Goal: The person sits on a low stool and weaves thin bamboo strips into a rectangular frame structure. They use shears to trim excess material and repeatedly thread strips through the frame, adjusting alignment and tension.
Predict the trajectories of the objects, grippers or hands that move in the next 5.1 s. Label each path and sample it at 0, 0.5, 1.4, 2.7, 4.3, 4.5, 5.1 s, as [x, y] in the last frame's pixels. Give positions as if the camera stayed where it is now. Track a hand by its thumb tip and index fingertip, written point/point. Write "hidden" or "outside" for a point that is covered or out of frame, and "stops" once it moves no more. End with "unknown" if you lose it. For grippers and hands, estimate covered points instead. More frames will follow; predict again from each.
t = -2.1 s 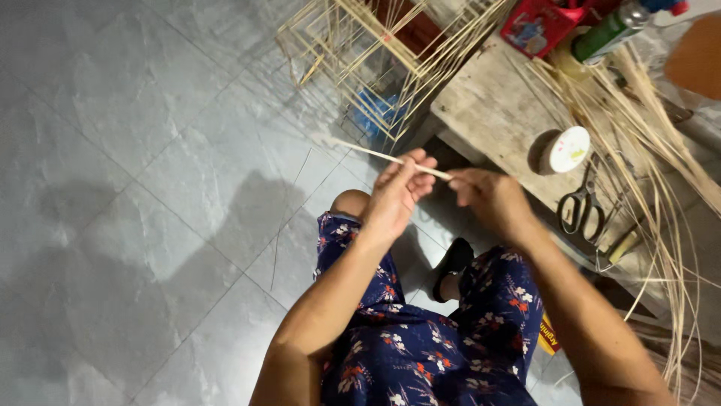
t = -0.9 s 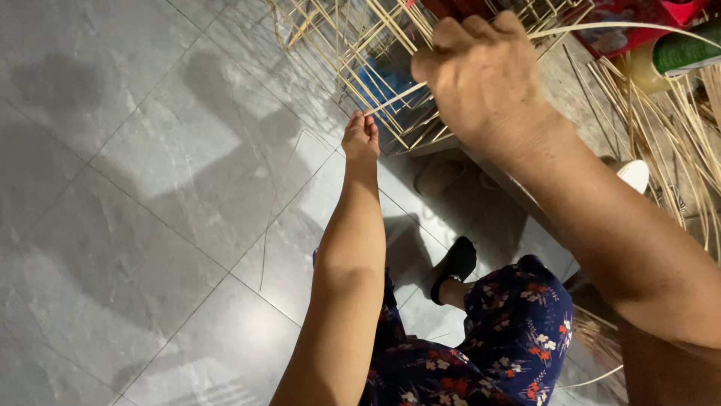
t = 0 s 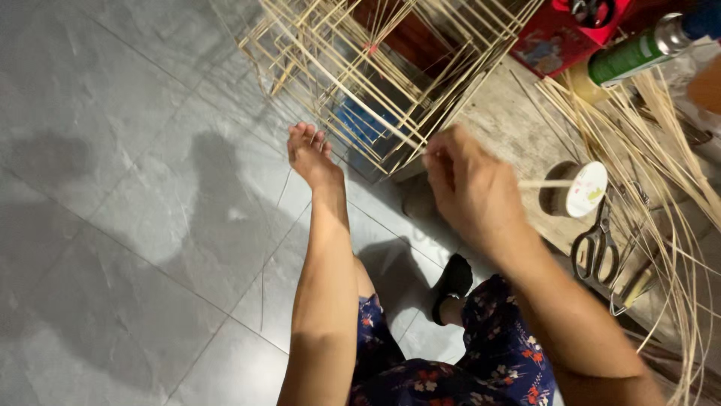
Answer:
long thin bamboo strip: [530, 184] [381, 191] [409, 138] [393, 126] [400, 127] [410, 123] [418, 130]
left hand: [293, 129]/[304, 127] [368, 143]/[376, 124] [401, 149]/[405, 147] [386, 134]/[388, 135] [388, 134]/[387, 141] [393, 136]/[390, 143] [411, 140]/[410, 143]
right hand: [429, 155]/[438, 149] [397, 238]/[399, 232] [497, 25]/[494, 28] [507, 23]/[511, 19] unknown

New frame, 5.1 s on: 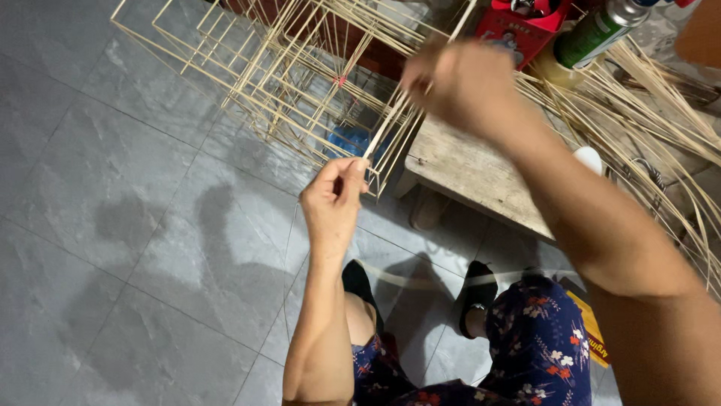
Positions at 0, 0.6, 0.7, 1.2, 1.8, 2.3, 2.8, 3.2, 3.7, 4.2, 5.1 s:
long thin bamboo strip: [370, 152] [363, 158] [363, 159] [362, 161] [354, 169] [353, 169] [352, 170] [352, 169] [352, 168] stops
left hand: [362, 164]/[363, 167] [354, 167]/[353, 177] [355, 167]/[354, 178] [354, 169]/[356, 174] [346, 181]/[347, 181] [344, 181]/[347, 181] [344, 181]/[346, 181] [344, 180]/[346, 181] [344, 180]/[347, 180] [350, 177]/[350, 182] [362, 177]/[362, 176]
right hand: [418, 90]/[416, 93] [436, 37]/[433, 32] [434, 37]/[431, 33] [436, 40]/[433, 27] [433, 40]/[441, 23] [430, 41]/[437, 24] [427, 39]/[433, 25] [425, 39]/[435, 23] [427, 38]/[442, 18] [413, 19]/[424, 20] [372, 163]/[377, 160]

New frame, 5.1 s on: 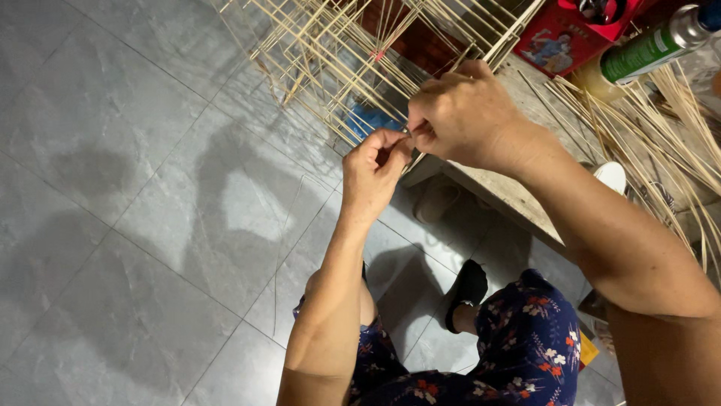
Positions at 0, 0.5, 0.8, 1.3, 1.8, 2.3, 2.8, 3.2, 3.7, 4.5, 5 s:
long thin bamboo strip: [407, 133] [406, 132] [405, 133] [402, 136] [388, 147] stops
left hand: [407, 145]/[406, 144] [400, 142]/[401, 146] [400, 143]/[399, 146] [388, 148]/[391, 149] [356, 173]/[358, 171] [363, 174]/[366, 172] [364, 171]/[367, 170] [364, 174]/[367, 174] [366, 170]/[370, 169] [367, 163]/[370, 164] [368, 163]/[370, 164]
right hand: [424, 132]/[429, 130] [416, 126]/[422, 124] [414, 125]/[421, 122] [414, 121]/[419, 118] [419, 114]/[423, 117] [417, 112]/[420, 113] [415, 112]/[419, 117] [413, 112]/[416, 114] [410, 115]/[416, 118] [408, 110]/[409, 115] [405, 110]/[408, 115]

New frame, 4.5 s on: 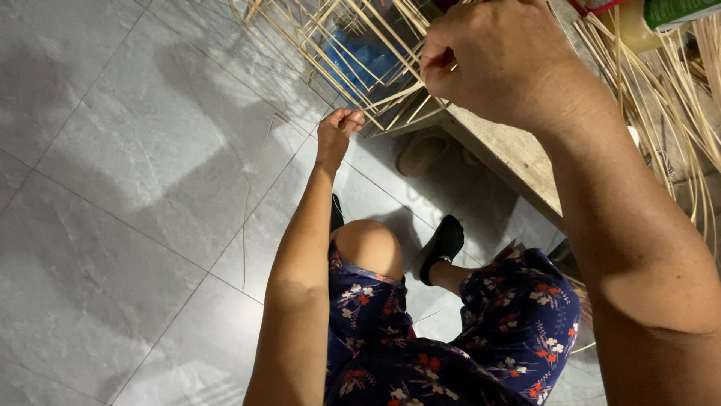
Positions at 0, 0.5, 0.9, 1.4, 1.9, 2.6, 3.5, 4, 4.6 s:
long thin bamboo strip: [397, 96] [396, 96] [396, 95] [396, 94] [396, 95] [397, 94] [398, 94] [397, 94] [470, 127]
left hand: [359, 113]/[361, 114] [359, 113]/[360, 114] [358, 111]/[359, 113] [359, 110]/[361, 112] [359, 110]/[361, 111] [360, 109]/[364, 110] [358, 109]/[363, 110] [358, 110]/[361, 110] [309, 151]/[313, 150]
right hand: [438, 59]/[438, 66] [435, 59]/[438, 66] [435, 60]/[437, 65] [438, 60]/[440, 66] [443, 62]/[441, 68] [444, 65]/[440, 64] [446, 64]/[444, 64] [448, 64]/[445, 66] [526, 137]/[535, 149]

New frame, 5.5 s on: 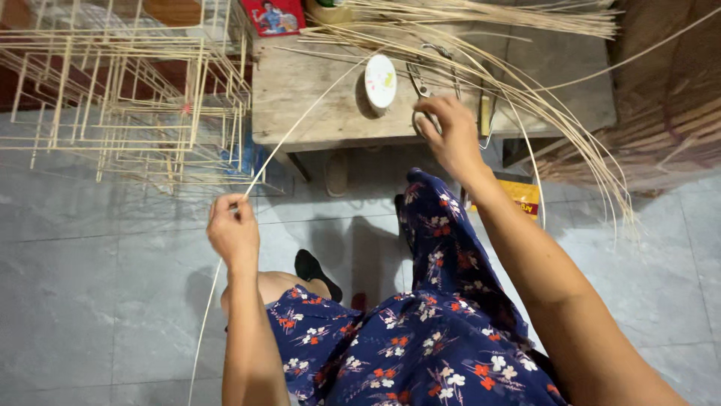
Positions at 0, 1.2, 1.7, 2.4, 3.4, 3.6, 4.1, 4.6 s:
long thin bamboo strip: [270, 156] [299, 121] [298, 128] [351, 67] [351, 67] [351, 67] [351, 67] [374, 71]
short bamboo strip piece: hidden hidden hidden [220, 310] [307, 205] [336, 176] [395, 116] [415, 98]
black-handled shears: [424, 99] [423, 189] [315, 207] [312, 202] [351, 117] [365, 125] stops
left hand: [241, 199]/[241, 200] [268, 177]/[266, 176] [274, 180]/[269, 180] [272, 183]/[268, 183] [364, 210]/[373, 201] [386, 233]/[398, 222] [369, 191]/[374, 183] [305, 137]/[301, 133]
right hand: [420, 122]/[419, 109] [411, 193]/[410, 166] [311, 221]/[313, 199] [308, 222]/[309, 199] [363, 139]/[360, 112] [355, 178]/[357, 180] [401, 165]/[392, 165] [405, 156]/[397, 152]

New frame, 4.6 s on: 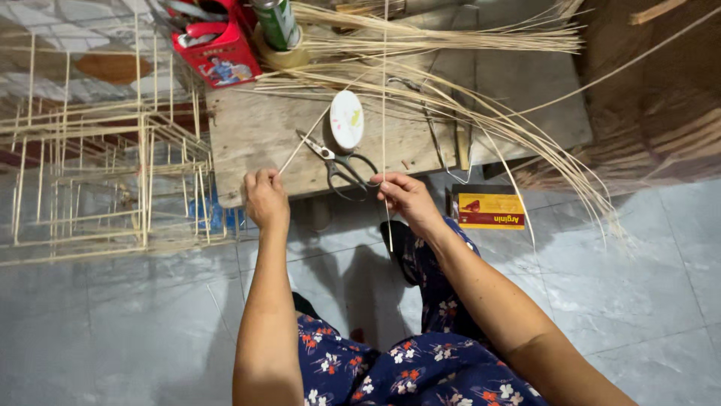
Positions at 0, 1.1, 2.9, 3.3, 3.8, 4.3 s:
long thin bamboo strip: [338, 99] [188, 123] [337, 210] [353, 179] [356, 169] [373, 199]
black-handled shears: [336, 161] [316, 155] [318, 194] stops
bundle of bamboo strips: [439, 36] [439, 36] hidden [362, 156] [334, 142] [356, 149]
left hand: [278, 176]/[273, 174] [257, 220]/[255, 204] [339, 220]/[336, 190] [362, 259]/[365, 258] [365, 272]/[372, 273] [339, 324]/[349, 326]
right hand: [383, 185]/[375, 181] [320, 154]/[319, 141] unknown

